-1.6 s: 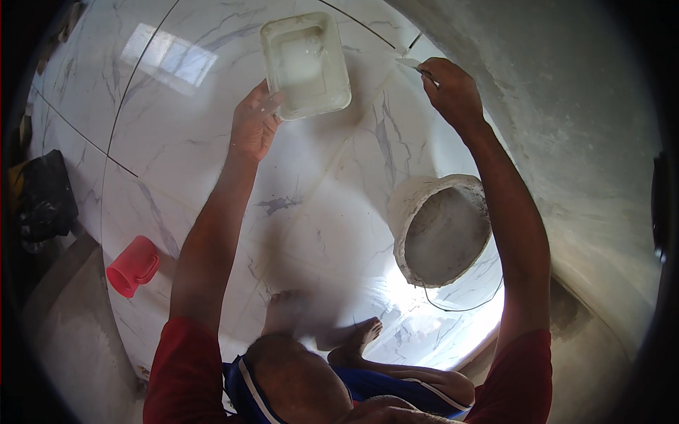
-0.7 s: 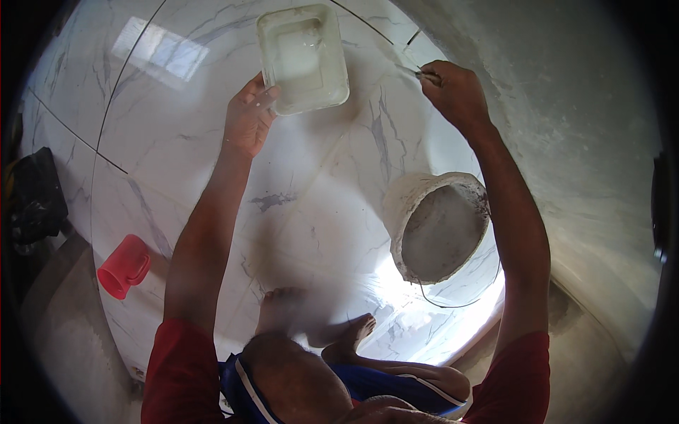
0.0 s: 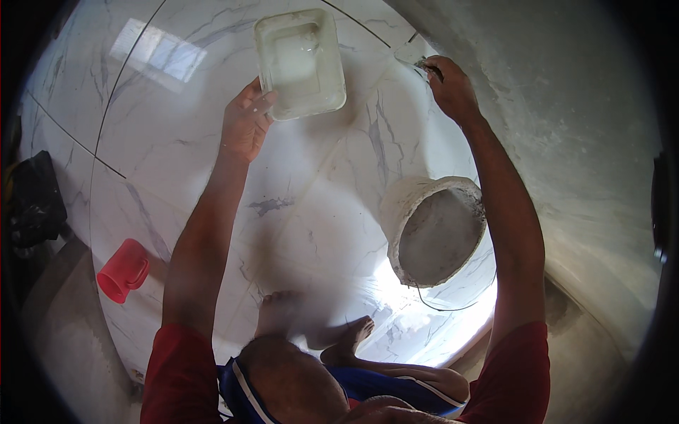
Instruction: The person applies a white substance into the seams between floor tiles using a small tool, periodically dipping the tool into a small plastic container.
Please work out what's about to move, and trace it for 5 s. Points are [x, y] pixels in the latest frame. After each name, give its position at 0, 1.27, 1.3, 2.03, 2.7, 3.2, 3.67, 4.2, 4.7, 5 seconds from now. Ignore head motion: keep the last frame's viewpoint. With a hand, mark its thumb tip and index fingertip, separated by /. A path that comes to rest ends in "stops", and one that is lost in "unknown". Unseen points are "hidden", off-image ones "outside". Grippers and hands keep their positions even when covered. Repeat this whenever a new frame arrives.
translucent rectangular plastic container: [300, 64] [348, 68] [353, 66] [345, 87] [339, 69] [360, 72] [352, 70] [354, 68] [350, 89] [338, 85]
small putty knife: [420, 65] [369, 44] [372, 45] [370, 113] [426, 60] [429, 66] [425, 59] [430, 71] [370, 75] [354, 120]
left hand: [272, 94]/[276, 75] [336, 95]/[305, 66] [339, 88]/[306, 62] [340, 122]/[313, 84] [329, 95]/[297, 80] [353, 99]/[316, 81] [344, 99]/[309, 79] [347, 98]/[314, 76] [349, 122]/[315, 92] [338, 123]/[303, 89]
right hand: [431, 72]/[430, 61] [387, 67]/[385, 61] [388, 65]/[387, 60] [391, 107]/[372, 106] [434, 69]/[432, 59] [435, 80]/[430, 64] [432, 73]/[425, 57] [437, 85]/[434, 69] [382, 93]/[382, 87] [370, 121]/[362, 120]

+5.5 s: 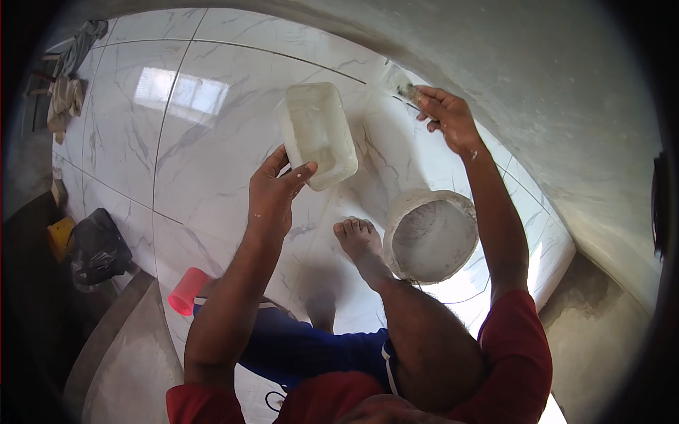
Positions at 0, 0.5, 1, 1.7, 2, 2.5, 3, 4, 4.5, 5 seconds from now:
translucent rectangular plastic container: [318, 135] [315, 138] [321, 138] [320, 138] [314, 141] [313, 139] [310, 140] [313, 140] [311, 140] [305, 142]
small putty knife: [408, 92] [403, 69] [406, 70] [342, 119] [338, 146] [411, 74] [404, 66] [397, 71] [401, 65] [388, 87]
left hand: [314, 166]/[297, 145] [311, 170]/[295, 150] [316, 170]/[299, 149] [321, 170]/[301, 146] [318, 173]/[294, 146] [314, 171]/[292, 147] [312, 173]/[290, 149] [313, 172]/[292, 148] [312, 172]/[289, 148] [309, 176]/[284, 151]
right hand: [422, 99]/[415, 91] [411, 80]/[410, 66] [414, 83]/[414, 68] [349, 125]/[346, 108] [350, 148]/[348, 142] [421, 85]/[416, 77] [413, 76]/[412, 64] [414, 85]/[402, 72] [407, 71]/[410, 71] [386, 99]/[387, 92]

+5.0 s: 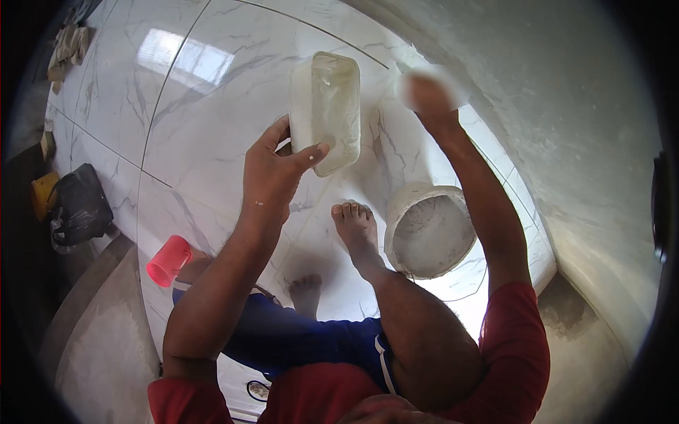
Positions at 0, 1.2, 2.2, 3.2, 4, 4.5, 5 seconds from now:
small putty knife: [412, 76] [421, 91] [432, 100] [430, 83] [428, 83] [433, 101] [405, 55]
left hand: [328, 147]/[300, 119] [328, 146]/[302, 118] [336, 147]/[310, 118] [330, 146]/[311, 119] [334, 148]/[309, 118] [338, 149]/[316, 117] [336, 149]/[309, 118]
right hand: [408, 87]/[410, 81] [425, 104]/[424, 93] [437, 114]/[436, 102] [433, 94]/[434, 85] [431, 96]/[431, 85] [436, 115]/[438, 104] [407, 65]/[408, 56]

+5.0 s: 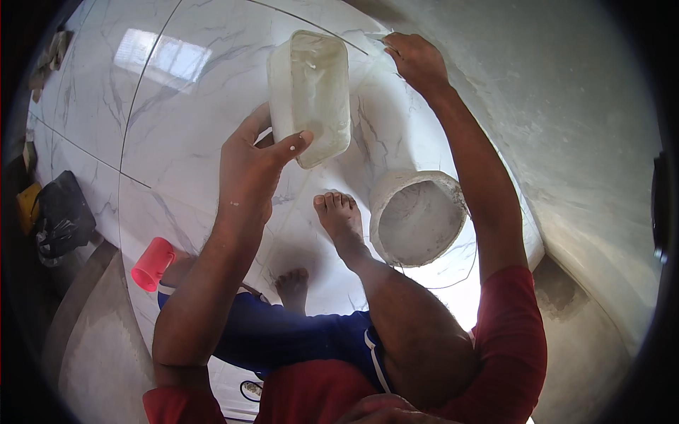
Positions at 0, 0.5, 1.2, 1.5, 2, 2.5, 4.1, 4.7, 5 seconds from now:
translucent rectangular plastic container: [312, 98] [313, 98] [328, 101] [323, 102] [316, 97] [322, 92] [304, 91] [321, 94] [315, 90]
small putty knife: [383, 40] [398, 76] [388, 94] [346, 75] [361, 112] [362, 88] [338, 135] [361, 64] [355, 97]
left hand: [314, 137]/[284, 106] [315, 137]/[285, 107] [326, 136]/[303, 109] [324, 136]/[298, 110] [311, 133]/[290, 106] [304, 128]/[292, 99] [286, 124]/[274, 97] [297, 124]/[289, 95] [294, 124]/[284, 95]
right hand: [386, 50]/[387, 42] [407, 91]/[405, 82] [398, 100]/[403, 84] [345, 87]/[351, 70] [352, 119]/[357, 105] [354, 106]/[366, 94] [352, 153]/[351, 144] [371, 83]/[373, 66] [362, 113]/[367, 95]

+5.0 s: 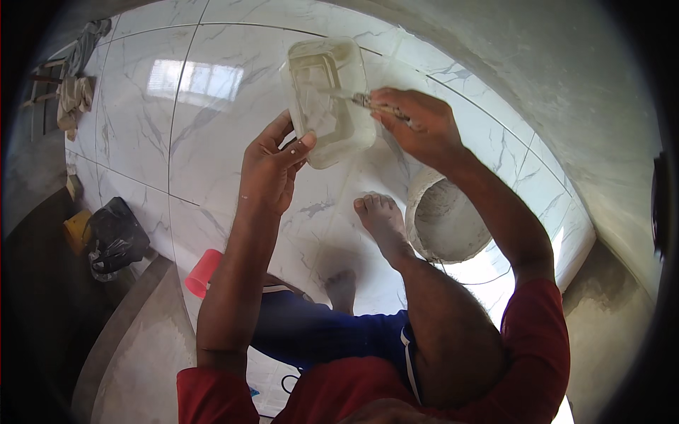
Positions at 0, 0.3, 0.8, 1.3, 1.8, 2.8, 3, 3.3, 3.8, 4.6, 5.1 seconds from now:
small putty knife: [366, 102] [364, 69] [364, 121] [392, 108] [446, 70] [453, 82] [450, 83] [451, 83] [454, 82] [454, 84] [449, 77]
left hand: [313, 137]/[304, 110] [325, 138]/[306, 107] [331, 140]/[307, 114] [343, 134]/[319, 111] [332, 128]/[314, 110] [329, 130]/[310, 112] [326, 131]/[306, 113] [325, 131]/[306, 113] [327, 130]/[309, 111] [326, 131]/[303, 116] [325, 132]/[303, 115]
right hand: [377, 116]/[377, 98] [376, 80]/[379, 64] [379, 120]/[380, 119] [409, 105]/[403, 104] [461, 74]/[458, 71] [462, 90]/[463, 82] [460, 90]/[462, 81] [459, 90]/[461, 82] [461, 91]/[463, 80] [464, 89]/[465, 80] [452, 83]/[456, 72]

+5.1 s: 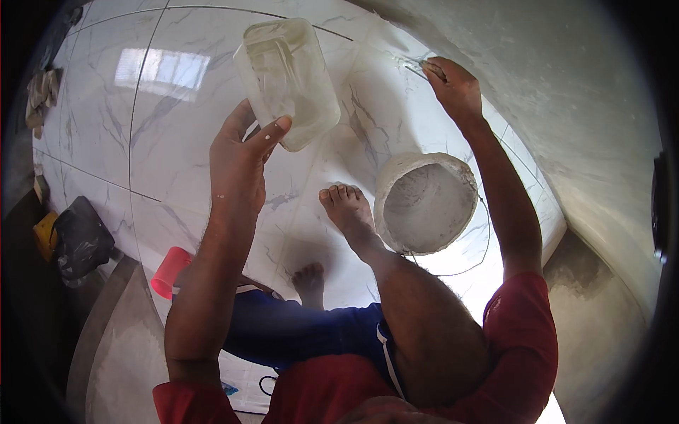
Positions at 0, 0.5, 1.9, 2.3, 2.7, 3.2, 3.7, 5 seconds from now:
translucent rectangular plastic container: [287, 84] [289, 83] [294, 84] [299, 84] [299, 86] [303, 85] [298, 84] [310, 84]
small putty knife: [424, 65] [407, 63] [398, 50] [420, 60] [436, 67] [452, 80] [417, 52] [450, 93]
left hand: [288, 119]/[266, 102] [290, 118]/[264, 100] [292, 119]/[267, 101] [293, 119]/[271, 100] [290, 121]/[269, 103] [294, 123]/[272, 103] [291, 120]/[267, 102] [302, 114]/[277, 97]
right hand: [427, 71]/[432, 60] [411, 72]/[413, 62] [401, 41]/[411, 36] [425, 51]/[433, 48] [440, 62]/[448, 58] [458, 76]/[464, 72] [420, 58]/[425, 46] [453, 104]/[457, 93]

